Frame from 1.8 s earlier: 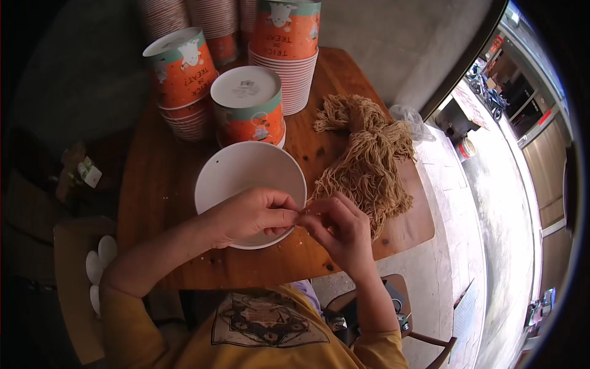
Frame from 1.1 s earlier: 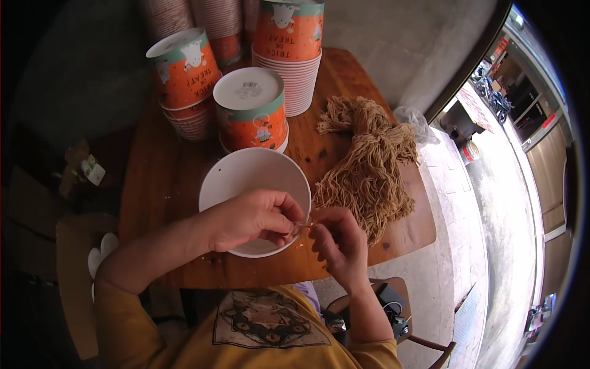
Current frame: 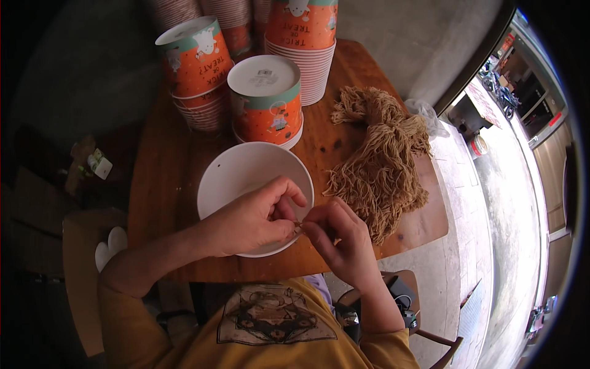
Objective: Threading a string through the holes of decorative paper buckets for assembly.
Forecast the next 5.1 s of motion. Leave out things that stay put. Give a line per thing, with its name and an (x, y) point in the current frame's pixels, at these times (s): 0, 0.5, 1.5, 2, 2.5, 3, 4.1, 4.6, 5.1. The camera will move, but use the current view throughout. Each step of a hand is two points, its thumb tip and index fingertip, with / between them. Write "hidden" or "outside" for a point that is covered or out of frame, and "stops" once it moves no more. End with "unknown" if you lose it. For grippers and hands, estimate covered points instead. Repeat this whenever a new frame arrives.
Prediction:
left hand: (292, 230)/(300, 207) (292, 230)/(304, 207) (290, 229)/(284, 221) (294, 232)/(291, 220) (297, 233)/(297, 202) (294, 223)/(298, 193) (298, 226)/(303, 195) (300, 230)/(308, 199) (297, 222)/(303, 199)
right hand: (304, 230)/(311, 220) (302, 228)/(308, 224) (297, 238)/(303, 232) (304, 235)/(311, 230) (310, 226)/(315, 225) stops

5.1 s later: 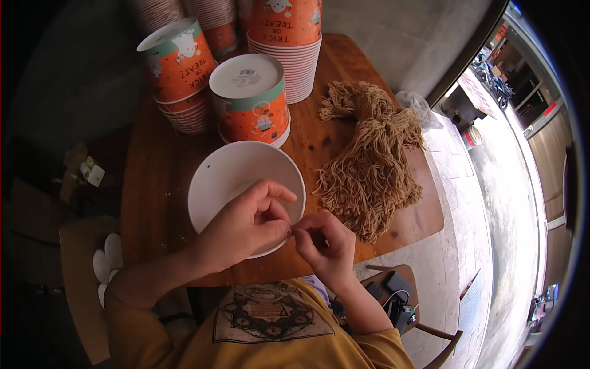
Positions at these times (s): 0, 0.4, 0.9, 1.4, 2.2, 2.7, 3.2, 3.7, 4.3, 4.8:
single piece of jute string: (291, 231) (291, 226) (295, 228) (297, 223) (295, 225) (295, 231) (293, 222) stops
left hand: (285, 226)/(291, 201) (285, 223)/(291, 199) (291, 231)/(298, 205) (283, 226)/(287, 219) (289, 224)/(284, 218) (283, 228)/(284, 223) (284, 224)/(283, 218) stops
right hand: (293, 233)/(301, 227) (297, 234)/(303, 221) (297, 226)/(304, 223) (304, 219)/(307, 214) (299, 227)/(301, 219) (295, 238)/(304, 232) (292, 224)/(300, 221) stops

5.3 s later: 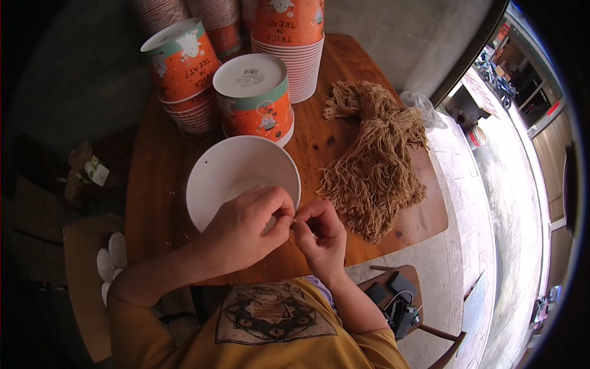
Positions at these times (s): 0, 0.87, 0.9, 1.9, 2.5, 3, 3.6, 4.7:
orange paper bucket with white interior: (243, 190) (243, 190) (243, 190) (243, 190) (243, 190) (243, 190) (243, 190) (225, 181)
single piece of jute string: (294, 220) (296, 218) (295, 218) (295, 221) (299, 217) (301, 222) (310, 213) (293, 210)
left hand: (284, 219)/(282, 212) (286, 218)/(284, 214) (288, 219)/(284, 214) (287, 216)/(284, 216) (291, 219)/(287, 217) (294, 218)/(291, 212) (301, 222)/(301, 222) (279, 209)/(275, 215)
right hand: (294, 223)/(300, 218) (299, 220)/(301, 218) (299, 220)/(301, 218) (309, 215)/(302, 214) (314, 208)/(307, 207) (311, 202)/(307, 199) (321, 180)/(315, 181) (292, 216)/(297, 204)

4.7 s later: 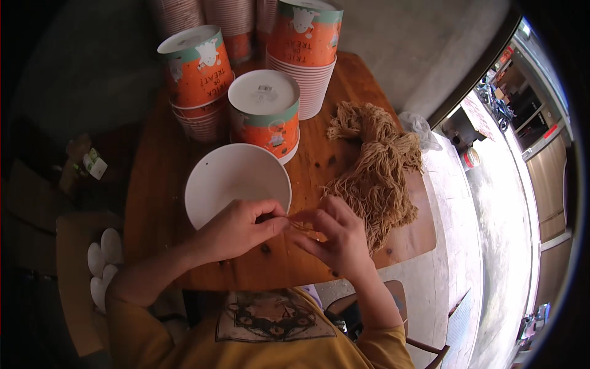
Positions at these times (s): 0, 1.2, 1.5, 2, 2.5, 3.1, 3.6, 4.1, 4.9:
orange paper bucket with white interior: (238, 194) (247, 202) (246, 201) (261, 203) stops
single piece of jute string: (297, 225) (295, 211) (305, 199) (299, 220) (311, 223) (306, 224) (299, 223) stops
left hand: (285, 223)/(280, 228) (295, 223)/(294, 228) (297, 220)/(292, 229) (295, 216)/(299, 217) (295, 225)/(297, 214) (295, 228)/(303, 206) (292, 230)/(304, 200) (289, 224)/(291, 216) (289, 225)/(292, 213)
right hand: (296, 230)/(302, 220) (306, 186)/(295, 185) (319, 217)/(321, 203) (289, 239)/(300, 237) (342, 223)/(337, 213) (311, 229)/(317, 220) (301, 230)/(310, 221) (301, 231)/(309, 224) (298, 235)/(307, 231)

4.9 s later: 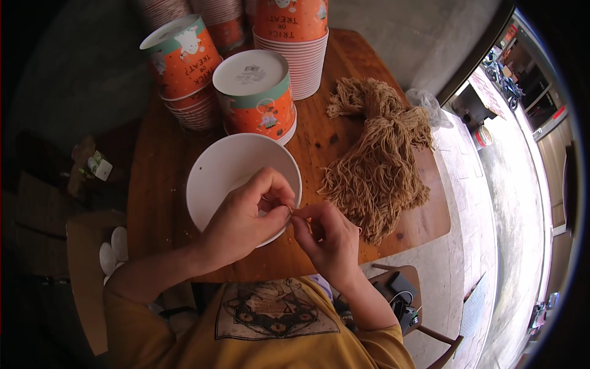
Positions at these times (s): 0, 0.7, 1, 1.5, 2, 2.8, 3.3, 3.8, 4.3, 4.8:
left hand: (284, 211)/(286, 198) (293, 208)/(292, 180) (296, 209)/(286, 182) (291, 210)/(280, 189) (293, 210)/(282, 191) (292, 218)/(289, 192) (280, 217)/(282, 212) (291, 216)/(285, 213) (285, 211)/(286, 206) (288, 217)/(285, 211)
right hand: (294, 222)/(304, 216) (311, 220)/(310, 208) (316, 220)/(306, 207) (303, 212)/(302, 206) (302, 217)/(304, 210) (305, 215)/(308, 211) (304, 219)/(309, 214) (304, 223)/(309, 218) (303, 227)/(309, 216) (298, 227)/(306, 214)

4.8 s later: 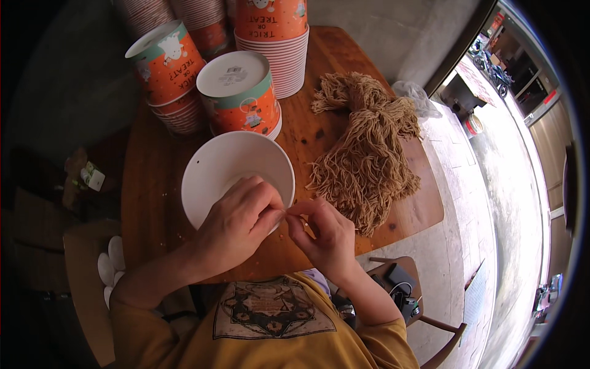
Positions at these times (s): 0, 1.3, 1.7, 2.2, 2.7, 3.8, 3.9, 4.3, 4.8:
orange paper bucket with white interior: (238, 186) (252, 183) (248, 189) (249, 183) (248, 184) (192, 210) (194, 209) (193, 207) (198, 209)
single piece of jute string: (286, 212) (266, 228) (236, 204) (246, 190) (249, 192) (267, 167) (267, 168) (262, 195) (252, 187)
left hand: (276, 213)/(271, 208) (212, 235)/(221, 228) (227, 228)/(226, 220) (227, 233)/(222, 222) (227, 240)/(225, 233) (277, 208)/(265, 187) (267, 209)/(263, 194) (254, 202)/(256, 181) (231, 228)/(232, 206)
right hand: (287, 223)/(294, 210) (289, 211)/(287, 205) (248, 195)/(250, 188) (259, 172)/(269, 170) (259, 175)/(266, 173) (299, 143)/(276, 142) (307, 141)/(288, 137) (297, 170)/(301, 150) (266, 222)/(271, 215)

